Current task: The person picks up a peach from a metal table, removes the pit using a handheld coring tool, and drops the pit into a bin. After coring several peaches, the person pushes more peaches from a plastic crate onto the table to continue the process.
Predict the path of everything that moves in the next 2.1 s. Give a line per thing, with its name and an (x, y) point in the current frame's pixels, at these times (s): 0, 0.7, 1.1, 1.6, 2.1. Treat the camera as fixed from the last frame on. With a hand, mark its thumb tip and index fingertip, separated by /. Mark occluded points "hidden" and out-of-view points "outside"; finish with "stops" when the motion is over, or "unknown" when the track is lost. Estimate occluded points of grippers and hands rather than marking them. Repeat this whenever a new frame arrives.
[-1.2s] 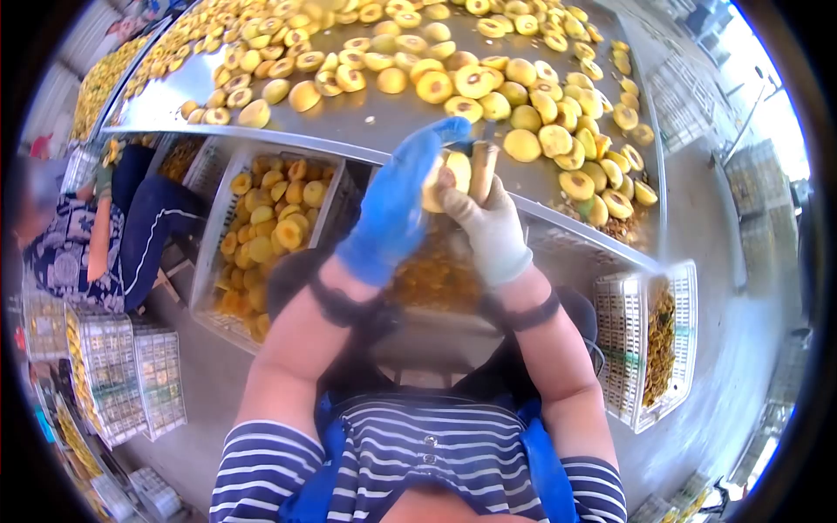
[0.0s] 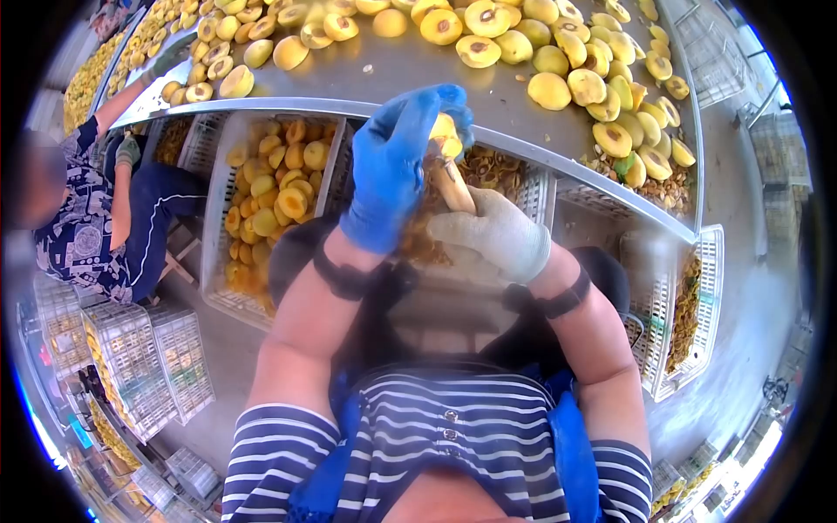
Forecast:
wooden-handled coring tool: (452, 184) (506, 229) (497, 208) (478, 166) (465, 159)
yellow peach half: (477, 51) (477, 51) (480, 59) (406, 164) (392, 126)
left hand: (436, 99)/(458, 94) (422, 87)/(397, 46) (486, 69)/(480, 50) (400, 194)/(438, 99) (409, 114)/(416, 70)
right hand: (432, 217)/(432, 222) (533, 243)/(535, 239) (543, 257)/(541, 253) (448, 205)/(470, 175) (449, 197)/(475, 173)

